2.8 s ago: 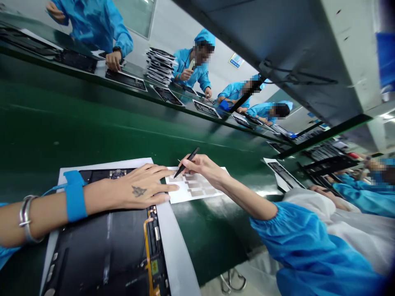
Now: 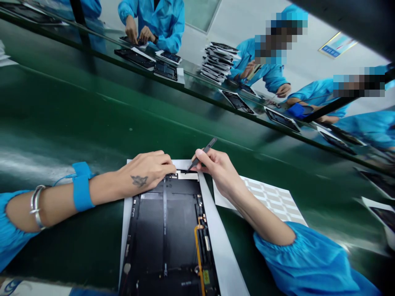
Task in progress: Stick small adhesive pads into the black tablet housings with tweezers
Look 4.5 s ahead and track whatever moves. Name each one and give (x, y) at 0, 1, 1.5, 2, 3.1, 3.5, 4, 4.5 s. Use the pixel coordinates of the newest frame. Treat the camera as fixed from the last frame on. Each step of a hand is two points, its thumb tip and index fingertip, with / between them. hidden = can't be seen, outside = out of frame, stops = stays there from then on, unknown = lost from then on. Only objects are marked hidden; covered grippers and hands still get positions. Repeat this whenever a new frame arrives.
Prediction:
black tablet housing on white liner: (168, 237) (168, 234) (167, 233) (166, 234) (169, 229) (169, 228) (166, 229) (167, 232)
black tweezers: (201, 155) (203, 153) (203, 167) (202, 171) (221, 166) (222, 166) (239, 154) (185, 172)
left hand: (167, 169)/(171, 174) (165, 169)/(177, 173) (167, 168)/(173, 173) (165, 169)/(172, 173) (169, 172)/(182, 174) (170, 171)/(182, 173) (173, 174)/(193, 175) (167, 173)/(172, 173)
right hand: (194, 149)/(196, 163) (194, 149)/(194, 163) (194, 166)/(189, 172) (191, 171)/(186, 172) (215, 161)/(206, 168) (215, 161)/(206, 169) (224, 155)/(214, 161) (183, 174)/(185, 177)

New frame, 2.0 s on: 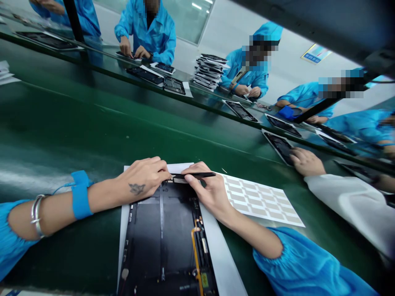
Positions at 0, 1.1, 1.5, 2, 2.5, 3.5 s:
black tweezers: (195, 175) (214, 169) (214, 169) (227, 157) (181, 177) (205, 192)
left hand: (161, 174)/(168, 178) (165, 177)/(177, 178) (165, 176)/(178, 177) (169, 179)/(188, 179) (163, 178)/(168, 178) (158, 180)/(168, 179)
right hand: (185, 175)/(180, 177) (207, 165)/(201, 172) (207, 165)/(200, 173) (213, 159)/(205, 165) (178, 178)/(181, 181) (203, 188)/(191, 186)

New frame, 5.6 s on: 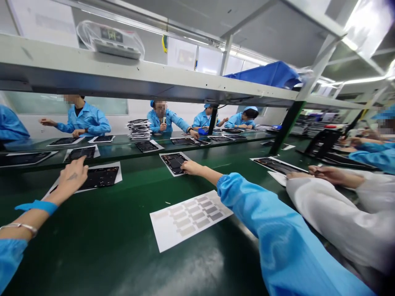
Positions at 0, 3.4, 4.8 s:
black tablet housing on white liner: (94, 178) (50, 188) (50, 188)
black tablet housing on white liner: (175, 163) outside (99, 292)
left hand: (87, 163)/(85, 156) (137, 220)/(143, 208) (155, 231)/(164, 222)

